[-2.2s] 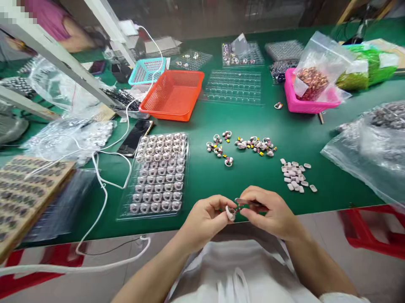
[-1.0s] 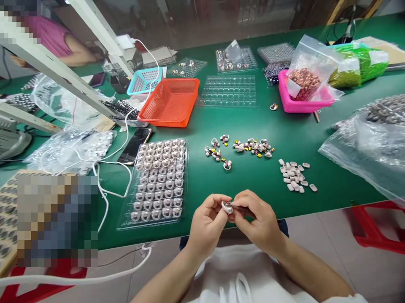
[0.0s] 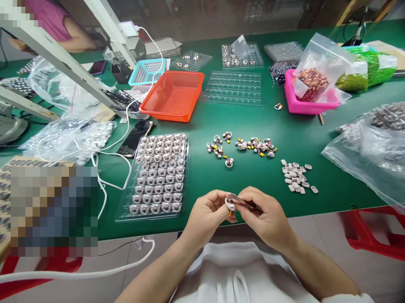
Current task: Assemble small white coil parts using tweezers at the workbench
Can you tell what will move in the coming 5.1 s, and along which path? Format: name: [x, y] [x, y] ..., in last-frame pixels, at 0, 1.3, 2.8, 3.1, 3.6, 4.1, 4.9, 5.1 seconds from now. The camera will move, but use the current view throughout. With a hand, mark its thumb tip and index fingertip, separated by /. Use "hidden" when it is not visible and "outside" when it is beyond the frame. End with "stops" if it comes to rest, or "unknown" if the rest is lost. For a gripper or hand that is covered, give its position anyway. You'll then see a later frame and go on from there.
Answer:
white curved earbud shell with wired components: [231, 205] [229, 216] [230, 202] [230, 202] [228, 201] [230, 207] [228, 218] [230, 220]
metal tweezers: [244, 203] [234, 210] [235, 194] [234, 194] [243, 216] [235, 224] [232, 242] [234, 244]
left hand: [239, 204]/[236, 201] [237, 216]/[231, 208] [227, 206]/[231, 204] [227, 207]/[230, 204] [229, 207]/[227, 205] [226, 210]/[228, 207] [230, 220]/[232, 221] [230, 222]/[232, 221]
right hand: [239, 204]/[234, 208] [239, 215]/[233, 218] [231, 201]/[233, 207] [231, 201]/[231, 208] [236, 213]/[227, 212] [239, 216]/[231, 217] [240, 228]/[227, 227] [242, 231]/[227, 228]

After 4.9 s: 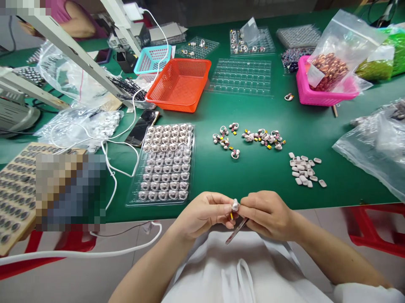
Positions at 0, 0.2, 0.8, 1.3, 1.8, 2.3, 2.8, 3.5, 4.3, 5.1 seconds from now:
white curved earbud shell with wired components: [235, 206] [236, 208] [232, 201] [230, 196] [230, 197] [231, 199] [233, 199] [230, 201] [229, 192] [234, 204]
metal tweezers: [239, 229] [241, 231] [288, 191] [281, 209] [275, 207] [277, 208] [276, 209] [287, 207] [248, 185] [246, 185]
left hand: [237, 208]/[239, 210] [237, 210]/[238, 209] [236, 197]/[235, 197] [232, 196]/[232, 192] [230, 197]/[231, 192] [234, 197]/[233, 193] [238, 195]/[237, 196] [234, 195]/[235, 201] [236, 191]/[234, 185] [231, 203]/[245, 198]
right hand: [246, 217]/[233, 215] [249, 219]/[234, 216] [278, 193]/[258, 186] [264, 211]/[259, 203] [258, 209]/[254, 202] [259, 210]/[254, 203] [261, 214]/[255, 207] [273, 209]/[265, 205] [234, 194]/[234, 196] [241, 201]/[243, 205]

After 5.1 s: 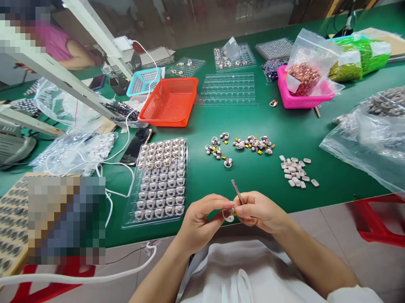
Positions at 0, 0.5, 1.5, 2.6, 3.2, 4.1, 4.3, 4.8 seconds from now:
white curved earbud shell with wired components: [228, 215] [228, 210] [231, 210] [236, 209] [235, 213] [240, 218] [240, 217] [235, 213]
metal tweezers: [239, 194] [240, 194] [246, 194] [253, 195] [253, 201] [257, 206] [256, 206] [262, 210]
left hand: [226, 213]/[237, 207] [223, 209]/[235, 201] [225, 213]/[236, 197] [236, 212]/[237, 204] [234, 212]/[237, 208] [237, 219]/[242, 214] [236, 218]/[241, 213] [232, 212]/[234, 211]
right hand: [235, 211]/[238, 214] [232, 209]/[235, 212] [232, 205]/[235, 205] [239, 205]/[238, 205] [240, 210]/[238, 208] [242, 213]/[241, 212] [242, 213]/[241, 212] [251, 211]/[247, 208]

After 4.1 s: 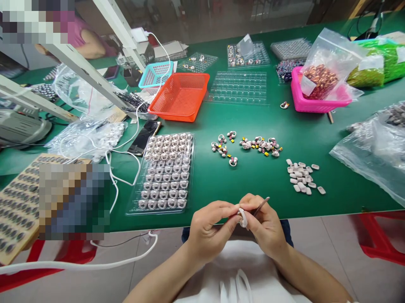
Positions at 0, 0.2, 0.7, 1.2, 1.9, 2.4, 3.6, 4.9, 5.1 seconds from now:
white curved earbud shell with wired components: [242, 217] [242, 217] [237, 212] [238, 196] [232, 200] [227, 200] [227, 204] [231, 208] [232, 208]
metal tweezers: [260, 207] [259, 207] [265, 211] [291, 169] [251, 196] [257, 204] [246, 204] [254, 202] [253, 200]
small white cover cap: hidden hidden hidden hidden [240, 196] [240, 195] [236, 201] stops
left hand: [238, 218]/[244, 213] [237, 217]/[243, 212] [234, 211]/[236, 209] [241, 195]/[240, 197] [232, 198]/[234, 195] [227, 197]/[229, 195] [229, 200]/[229, 198] [226, 205]/[231, 200] [228, 206]/[232, 200]
right hand: [245, 212]/[243, 211] [244, 212]/[243, 211] [254, 211]/[249, 208] [295, 170]/[290, 170] [242, 198]/[241, 199] [244, 201]/[240, 198] [240, 204]/[235, 199] [237, 206]/[233, 203] [237, 205]/[232, 202]

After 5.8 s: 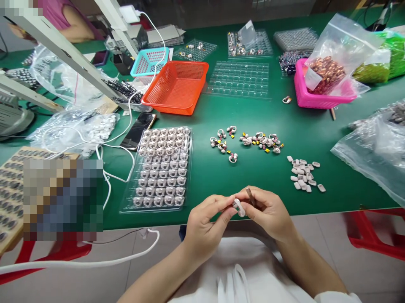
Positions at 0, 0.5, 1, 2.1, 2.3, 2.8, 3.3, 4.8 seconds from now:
white curved earbud shell with wired components: [239, 208] [238, 209] [235, 208] [240, 209] [240, 210] [241, 213] [240, 213] [235, 224]
metal tweezers: [252, 199] [254, 203] [255, 209] [254, 229] [255, 231] [259, 234] [260, 221] [252, 216]
small white cover cap: [237, 203] [236, 204] [236, 203] [242, 201] [242, 201] [243, 204] [241, 205] [236, 218]
left hand: [233, 210]/[240, 199] [233, 209]/[239, 201] [235, 204]/[234, 202] [238, 207]/[235, 204] [238, 209]/[235, 206] [241, 213]/[237, 208] [238, 212]/[233, 209] [236, 222]/[228, 219]
right hand: [240, 204]/[231, 199] [240, 205]/[234, 204] [243, 207]/[237, 202] [241, 212]/[240, 202] [243, 212]/[240, 202] [245, 216]/[243, 207] [243, 216]/[239, 210] [238, 223]/[233, 218]

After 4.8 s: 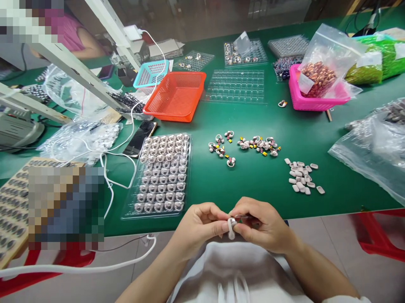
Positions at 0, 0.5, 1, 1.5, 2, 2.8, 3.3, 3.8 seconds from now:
white curved earbud shell with wired components: [232, 228] [240, 229] [248, 231] [242, 233] [235, 217] [234, 221] [239, 222] [240, 223]
metal tweezers: [249, 220] [251, 222] [265, 222] [267, 225] [248, 216] [236, 231] [254, 231] [263, 252]
small white cover cap: [234, 222] [239, 223] [243, 224] [238, 227] [237, 222] [235, 216] [239, 221] [240, 221]
left hand: [233, 226]/[226, 223] [242, 227]/[229, 218] [250, 242]/[246, 212] [245, 243]/[242, 215] [242, 237]/[238, 206] [237, 214]/[233, 217] [246, 232]/[244, 204] [244, 232]/[245, 209]
right hand: [235, 227]/[230, 222] [238, 229]/[234, 226] [245, 233]/[239, 227] [238, 233]/[237, 232] [238, 215]/[234, 218] [235, 222]/[227, 209] [245, 232]/[230, 218] [240, 227]/[231, 221]

